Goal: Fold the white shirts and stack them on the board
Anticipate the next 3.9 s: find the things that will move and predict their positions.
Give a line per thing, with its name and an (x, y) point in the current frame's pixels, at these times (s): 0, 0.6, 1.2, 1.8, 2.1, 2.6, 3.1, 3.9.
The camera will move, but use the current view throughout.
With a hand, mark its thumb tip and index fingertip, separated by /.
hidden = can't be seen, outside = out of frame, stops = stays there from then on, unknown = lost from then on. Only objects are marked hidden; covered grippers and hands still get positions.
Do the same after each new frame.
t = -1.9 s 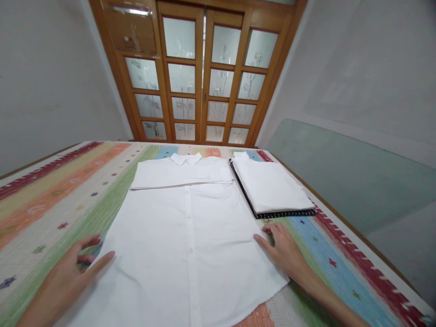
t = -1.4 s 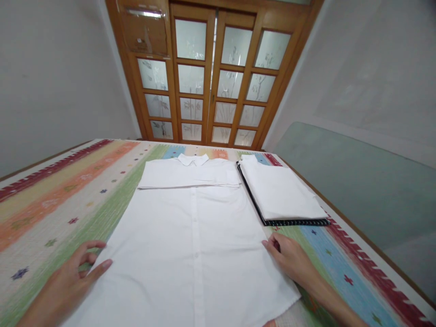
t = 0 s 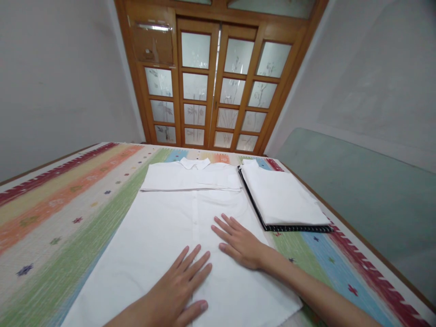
right hand: (222, 248)/(212, 228) (216, 217)/(214, 205) (214, 208)/(214, 196) (214, 203)/(214, 193) (213, 202)/(213, 192) (223, 249)/(216, 227) (243, 292)/(228, 260) outside/(231, 275)

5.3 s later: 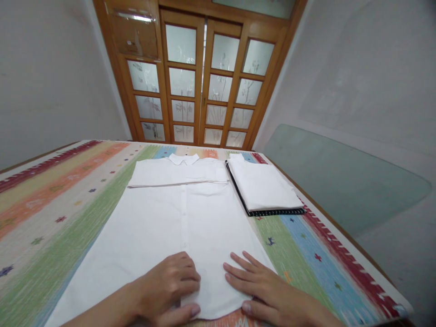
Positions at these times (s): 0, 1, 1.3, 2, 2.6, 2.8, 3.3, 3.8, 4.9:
left hand: (198, 307)/(199, 304) (213, 214)/(209, 198) (214, 215)/(209, 197) (215, 216)/(213, 200) (220, 230)/(225, 211) unknown
right hand: (248, 311)/(225, 278) (214, 191)/(213, 192) (211, 188)/(211, 187) (207, 182)/(207, 183) (205, 183)/(204, 183) (206, 183)/(205, 183) (213, 190)/(212, 191) (215, 194)/(218, 187) (219, 214)/(224, 200)

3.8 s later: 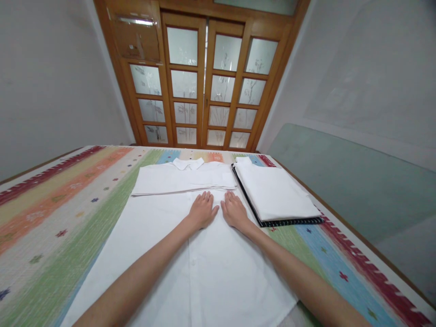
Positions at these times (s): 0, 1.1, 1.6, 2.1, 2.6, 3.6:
left hand: (218, 207)/(214, 197) (223, 216)/(223, 203) (222, 213)/(215, 202) (228, 231)/(225, 211) (189, 260)/(195, 234) (168, 241)/(173, 220)
right hand: (223, 202)/(225, 194) (228, 226)/(232, 208) (258, 293)/(243, 260) (261, 320)/(240, 281) (249, 309)/(230, 275) (222, 264)/(210, 239)

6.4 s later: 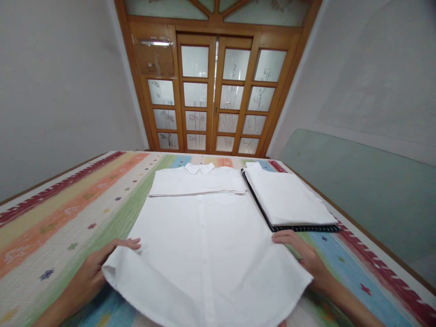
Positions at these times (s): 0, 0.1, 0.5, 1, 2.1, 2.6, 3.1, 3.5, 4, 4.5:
white button-up shirt: (203, 238) (203, 238) (202, 237) (202, 236) (203, 240) (202, 238) (203, 251) (202, 252) (203, 249) (202, 248)
right hand: (281, 255)/(273, 245) (282, 245)/(273, 243) (280, 250)/(270, 248) (293, 275)/(278, 265) (303, 286)/(288, 279) (307, 264)/(299, 270) (300, 300)/(284, 288) (269, 303)/(245, 272) (267, 281)/(224, 251) (270, 287)/(220, 252)

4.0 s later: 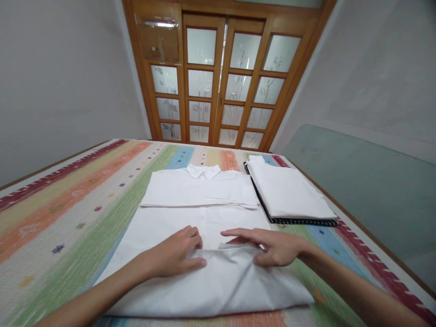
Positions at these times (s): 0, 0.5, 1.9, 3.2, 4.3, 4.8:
white button-up shirt: (203, 234) (202, 233) (201, 227) (201, 199) (198, 200) (197, 199)
left hand: (206, 264)/(201, 254) (214, 285)/(220, 254) (205, 209)/(195, 215) (194, 169)/(182, 174) (167, 176)/(162, 175) (155, 171)/(154, 170)
right hand: (263, 266)/(223, 237) (265, 271)/(219, 238) (270, 209)/(276, 216) (242, 177)/(241, 175) unknown

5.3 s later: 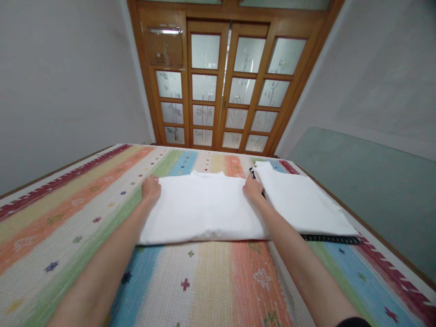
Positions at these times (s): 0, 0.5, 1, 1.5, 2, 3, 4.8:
left hand: (155, 181)/(159, 180) (156, 183)/(160, 179) (194, 183)/(196, 176) (198, 185)/(203, 182) (200, 180)/(202, 176) (182, 191)/(178, 184) unknown
right hand: (250, 184)/(251, 178) (250, 182)/(249, 179) (220, 179)/(217, 175) (215, 184)/(211, 175) (216, 180)/(214, 177) (244, 189)/(249, 186) (252, 188)/(248, 181)

